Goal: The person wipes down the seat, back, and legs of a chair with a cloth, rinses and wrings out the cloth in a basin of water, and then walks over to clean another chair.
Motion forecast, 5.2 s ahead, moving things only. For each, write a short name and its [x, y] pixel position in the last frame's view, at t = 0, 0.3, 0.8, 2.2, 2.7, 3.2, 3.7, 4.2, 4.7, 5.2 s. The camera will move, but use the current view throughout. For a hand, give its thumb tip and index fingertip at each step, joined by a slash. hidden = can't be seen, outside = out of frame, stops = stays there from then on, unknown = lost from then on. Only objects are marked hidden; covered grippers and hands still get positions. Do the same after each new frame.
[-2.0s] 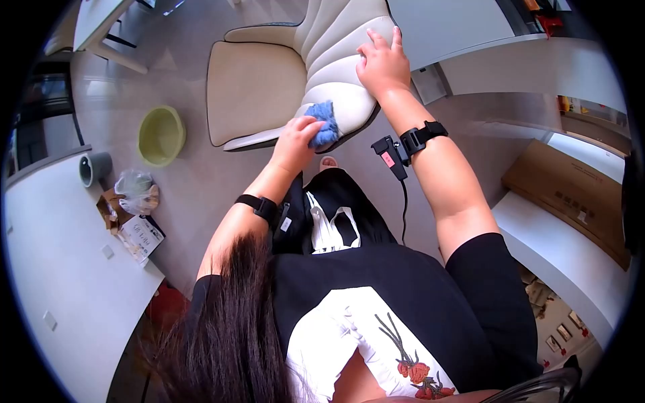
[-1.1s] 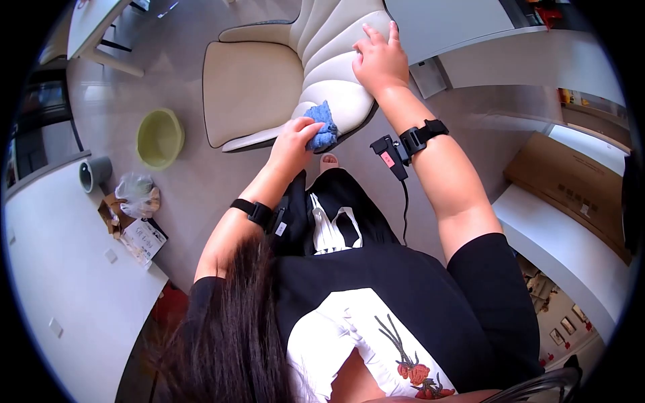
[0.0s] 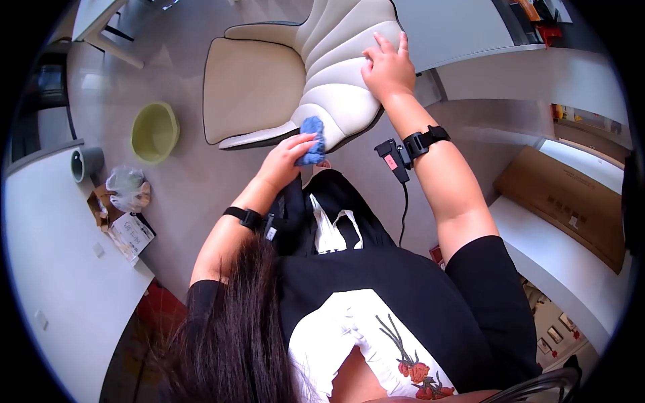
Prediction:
blue cleaning cloth: [312, 140] [299, 120] [309, 156] [413, 73] [342, 126] [395, 95] [319, 125] [350, 110] [317, 118] [324, 119]
left hand: [306, 161]/[318, 142] [299, 124]/[292, 112] [311, 154]/[315, 144] [412, 97]/[419, 80] [344, 127]/[345, 114] [395, 116]/[402, 98] [326, 130]/[324, 128] [356, 126]/[355, 112] [324, 121]/[324, 119] [325, 135]/[329, 120]
right hand: [373, 62]/[371, 55] [375, 62]/[370, 55] [372, 65]/[368, 57] [446, 74]/[430, 61] [383, 46]/[371, 26] [383, 44]/[369, 27] [379, 37]/[374, 20] [372, 25]/outside stops

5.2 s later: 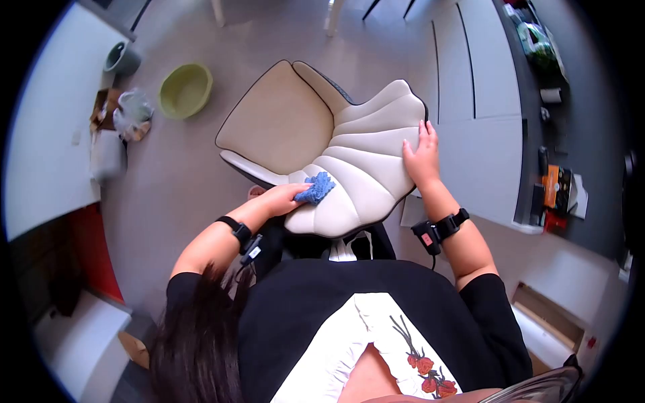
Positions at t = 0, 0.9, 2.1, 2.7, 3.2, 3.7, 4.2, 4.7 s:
blue cleaning cloth: [316, 187] [359, 200] [329, 151] [398, 153] [329, 136] [359, 121] [327, 167] [311, 181]
left hand: [309, 200]/[319, 191] [340, 212]/[362, 209] [319, 160]/[331, 152] [380, 173]/[399, 164] [322, 144]/[329, 137] [360, 132]/[364, 122] [315, 179]/[329, 172] [311, 192]/[314, 184]
right hand: [408, 141]/[425, 120] [405, 168]/[424, 153] [412, 164]/[420, 152] [418, 166]/[422, 160] [413, 158]/[420, 153] [414, 157]/[421, 154] [416, 158]/[423, 153] [407, 158]/[414, 151]

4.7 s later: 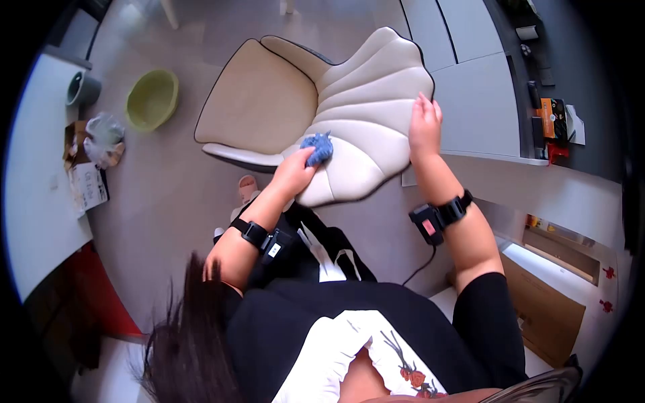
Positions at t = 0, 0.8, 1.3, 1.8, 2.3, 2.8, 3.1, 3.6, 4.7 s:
blue cleaning cloth: [317, 149] [318, 179] [276, 180] [152, 208] [151, 214] [152, 230] [145, 229] [135, 239] [240, 185]
cream and gray shell-back chair: [319, 113] [309, 113] [291, 110] [224, 145] [208, 158] [206, 168] [212, 178] [216, 197] [249, 209]
left hand: [320, 161]/[322, 151] [329, 207]/[319, 181] [290, 198]/[281, 185] [156, 218]/[152, 209] [159, 221]/[153, 214] [159, 231]/[146, 231] [153, 229]/[136, 221] [143, 244]/[132, 227] [245, 192]/[256, 182]
right hand: [419, 102]/[422, 95] [382, 126]/[394, 103] [394, 109]/[381, 93] [290, 177]/[278, 147] [281, 190]/[268, 166] [275, 200]/[256, 175] [274, 209]/[255, 175] [261, 196]/[251, 176] [290, 171]/[281, 162]

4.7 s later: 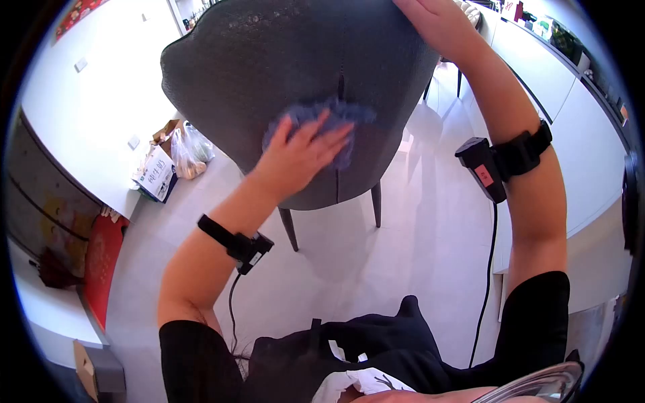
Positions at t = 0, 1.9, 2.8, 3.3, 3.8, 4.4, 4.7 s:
blue cleaning cloth: [321, 131] [324, 177] [317, 190] [317, 140] [319, 181] [321, 211] [305, 201]
left hand: [322, 154]/[345, 137] [307, 187]/[327, 171] [313, 207]/[326, 197] [281, 157]/[311, 151] [225, 24]/outside [312, 224]/[321, 217] [288, 211]/[300, 204]
right hand: [400, 8]/outside outside [350, 156]/[379, 126] [346, 164]/[374, 131] [345, 165]/[373, 134] [352, 162]/[382, 134] [350, 164]/[379, 135]

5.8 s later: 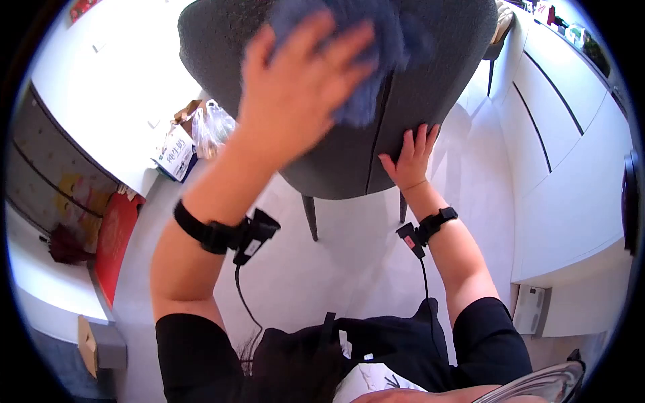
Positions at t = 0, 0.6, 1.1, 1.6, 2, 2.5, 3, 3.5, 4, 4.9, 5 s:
blue cleaning cloth: [348, 50] [332, 186] [173, 2] [188, 37] [226, 23] [208, 94] [289, 186] [254, 142] [249, 113] [284, 160] [287, 163]
left hand: [327, 93]/[360, 69] [321, 198]/[335, 189] [191, 21]/outside [202, 42]/[186, 21] [256, 30]/outside [232, 97]/[224, 93] [295, 181]/[292, 175] [271, 141]/[258, 132] [296, 126]/[261, 100] [255, 20]/[203, 4] [256, 16]/outside
right hand: [379, 154]/[406, 128] [379, 153]/[406, 128] [381, 153]/[405, 129] [380, 151]/[405, 129] [384, 152]/[410, 129] [389, 150]/[416, 128] stops

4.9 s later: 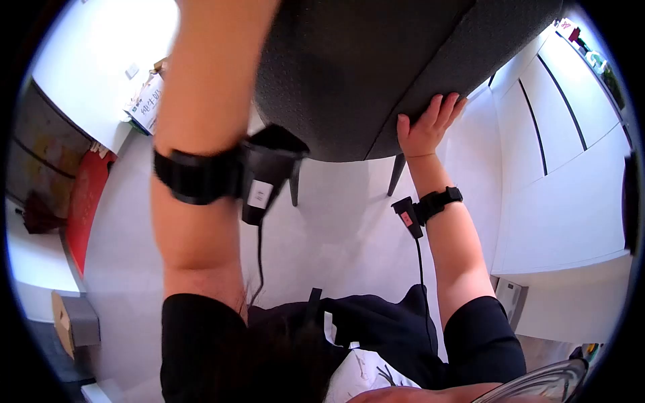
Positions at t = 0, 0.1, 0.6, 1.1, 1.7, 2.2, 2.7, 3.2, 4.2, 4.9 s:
blue cleaning cloth: [269, 108] [271, 113] [282, 134] [319, 168] [360, 207] [371, 224] [367, 238] [358, 241] [288, 213] [369, 193]
cream and gray shell-back chair: [373, 71] [373, 71] [373, 71] [373, 71] [373, 71] [373, 71] [349, 120] [392, 138] [398, 164] [389, 136]
right hand: [399, 112]/[437, 92] [398, 112]/[435, 91] [398, 108]/[437, 87] [376, 195]/[382, 181] [366, 206]/[352, 201] [375, 219]/[373, 212] [373, 235]/[372, 228] [363, 243]/[363, 232] [365, 242]/[375, 231] [374, 210]/[428, 204]

